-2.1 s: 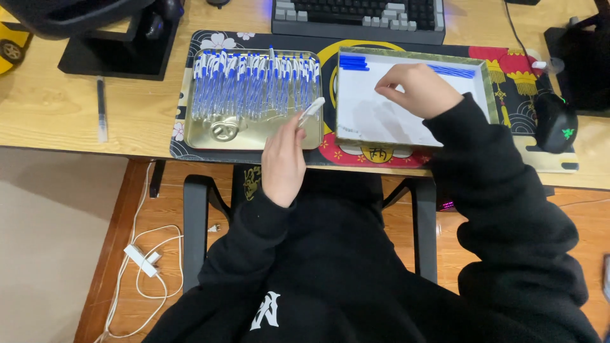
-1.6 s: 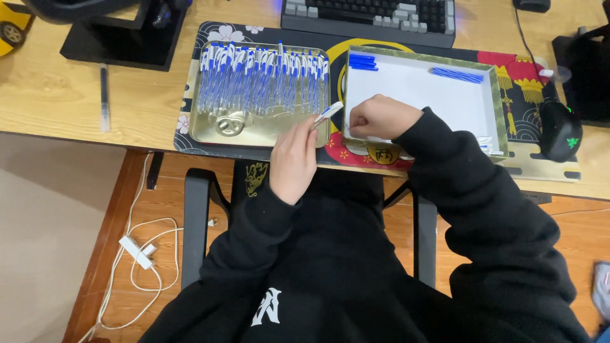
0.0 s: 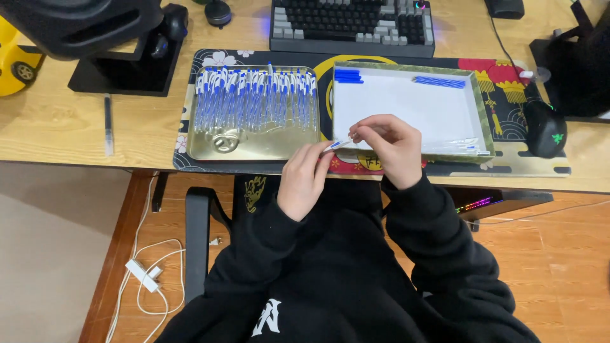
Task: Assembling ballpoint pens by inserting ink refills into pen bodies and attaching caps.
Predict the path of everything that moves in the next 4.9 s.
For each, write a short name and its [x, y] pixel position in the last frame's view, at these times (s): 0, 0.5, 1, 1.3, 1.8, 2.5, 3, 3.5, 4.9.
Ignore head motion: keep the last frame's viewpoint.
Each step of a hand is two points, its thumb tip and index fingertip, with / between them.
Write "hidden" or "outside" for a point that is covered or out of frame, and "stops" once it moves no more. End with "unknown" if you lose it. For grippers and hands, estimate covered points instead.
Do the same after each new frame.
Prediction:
clear pen body with white clip: [333, 147] [330, 147] [336, 148] [337, 149] [333, 150] [328, 157] [332, 171] [328, 171] [331, 165]
thin blue ink refill: hidden hidden hidden [427, 83] [446, 70] [394, 122] [385, 145] [381, 148] [372, 146]
left hand: [332, 155]/[334, 144] [332, 154]/[333, 145] [337, 156]/[337, 146] [337, 156]/[337, 147] [333, 159]/[339, 143] [337, 156]/[343, 144] [350, 168]/[353, 161] [346, 165]/[348, 158] [346, 163]/[347, 156]
right hand: [355, 128]/[354, 121] [345, 138]/[345, 133] [438, 87]/[443, 83] [442, 87]/[440, 89] [442, 80]/[447, 52] [398, 124]/[390, 118] [381, 146]/[371, 144] [378, 148]/[369, 147] [530, 100]/[552, 93]

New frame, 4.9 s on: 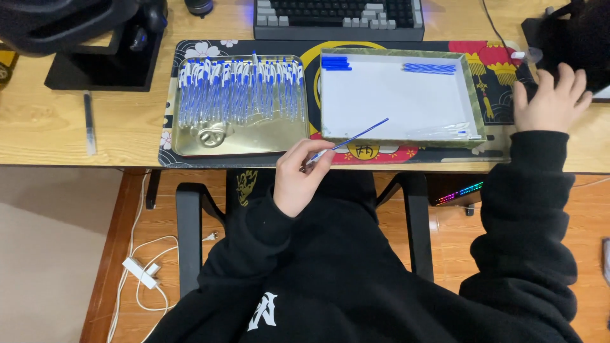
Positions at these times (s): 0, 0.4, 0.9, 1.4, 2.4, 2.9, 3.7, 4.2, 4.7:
clear pen body with white clip: [315, 157] [318, 162] [309, 162] [308, 159] [321, 174] stops
thin blue ink refill: [356, 136] [359, 145] [320, 154] hidden hidden hidden hidden hidden hidden
blue pen plunger cap: hidden hidden [335, 70] [339, 73] [358, 170] [361, 167] [347, 168] [354, 166] [354, 166]
left hand: [331, 154]/[332, 148] [336, 159]/[338, 151] [329, 157]/[330, 150] [325, 154]/[328, 148] [341, 172]/[343, 166] [343, 173]/[344, 169] [343, 171]/[342, 164] stops
right hand: [520, 83]/[542, 75] [399, 146]/[373, 87] [351, 85]/[347, 82] [347, 81]/[345, 73] [360, 175]/[360, 168] [352, 173]/[353, 164] [355, 169]/[351, 164] [362, 167]/[356, 155] [361, 164]/[360, 157]

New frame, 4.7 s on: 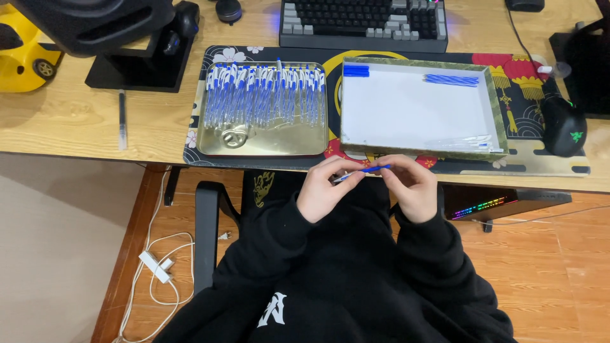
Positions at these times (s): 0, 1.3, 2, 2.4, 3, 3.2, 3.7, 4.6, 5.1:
clear pen body with white clip: [342, 177] [343, 180] [348, 183] [353, 183] [355, 182] [356, 178] [358, 184] [362, 178] [361, 179]
blue pen plunger cap: [376, 169] [375, 171] [379, 178] [379, 177] [370, 180] [373, 177] [380, 187] [389, 181] [387, 182]
left hand: [363, 173]/[365, 166] [365, 177]/[366, 169] [370, 182]/[371, 174] [370, 184]/[373, 172] [367, 183]/[370, 174] [367, 181]/[370, 171] [368, 187]/[374, 171] [371, 185]/[368, 172] [374, 184]/[366, 167]
right hand: [382, 168]/[381, 161] [374, 171]/[373, 167] [380, 177]/[378, 173] [378, 177]/[375, 172] [375, 179]/[376, 176] [376, 178]/[377, 175] [382, 188]/[383, 170] [403, 207]/[432, 138] [385, 211]/[416, 139]

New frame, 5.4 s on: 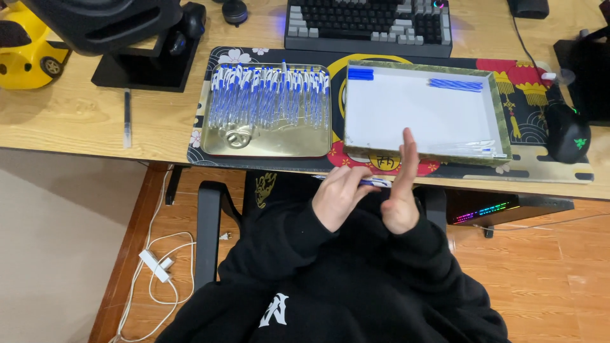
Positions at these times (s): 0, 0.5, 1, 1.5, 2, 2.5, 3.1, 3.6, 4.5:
clear pen body with white clip: [364, 182] [282, 101] [283, 72] hidden hidden hidden hidden hidden hidden
clear pen body with white clip: hidden hidden hidden hidden [462, 150] [453, 145] [357, 192] [325, 168] [301, 166]
left hand: [377, 185]/[371, 174] [295, 102]/[283, 99] [288, 76]/[273, 69] [297, 70]/[288, 68] [328, 94]/[323, 95] [318, 121]/[321, 118] [364, 139]/[383, 169] [325, 146]/[346, 146] [308, 152]/[324, 147]
right hand: [388, 212]/[417, 143] [428, 165]/[470, 127] [516, 112]/[520, 101] [549, 123]/[574, 107] [481, 101]/[482, 99] [448, 141]/[448, 142] [358, 188]/[348, 186] [412, 114]/[412, 108] [552, 123]/[573, 115]

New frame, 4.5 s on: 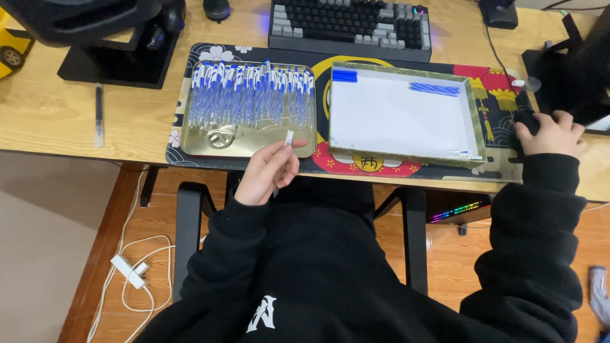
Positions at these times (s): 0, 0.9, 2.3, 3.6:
clear pen body with white clip: [283, 162] [306, 159] [304, 171] [309, 172]
left hand: [290, 148]/[306, 143] [307, 155]/[316, 152] [325, 168]/[328, 159] [327, 169]/[330, 165]
right hand: [518, 124]/[536, 116] [331, 139]/[331, 136] [333, 163]/[324, 163] [424, 98]/[431, 89]

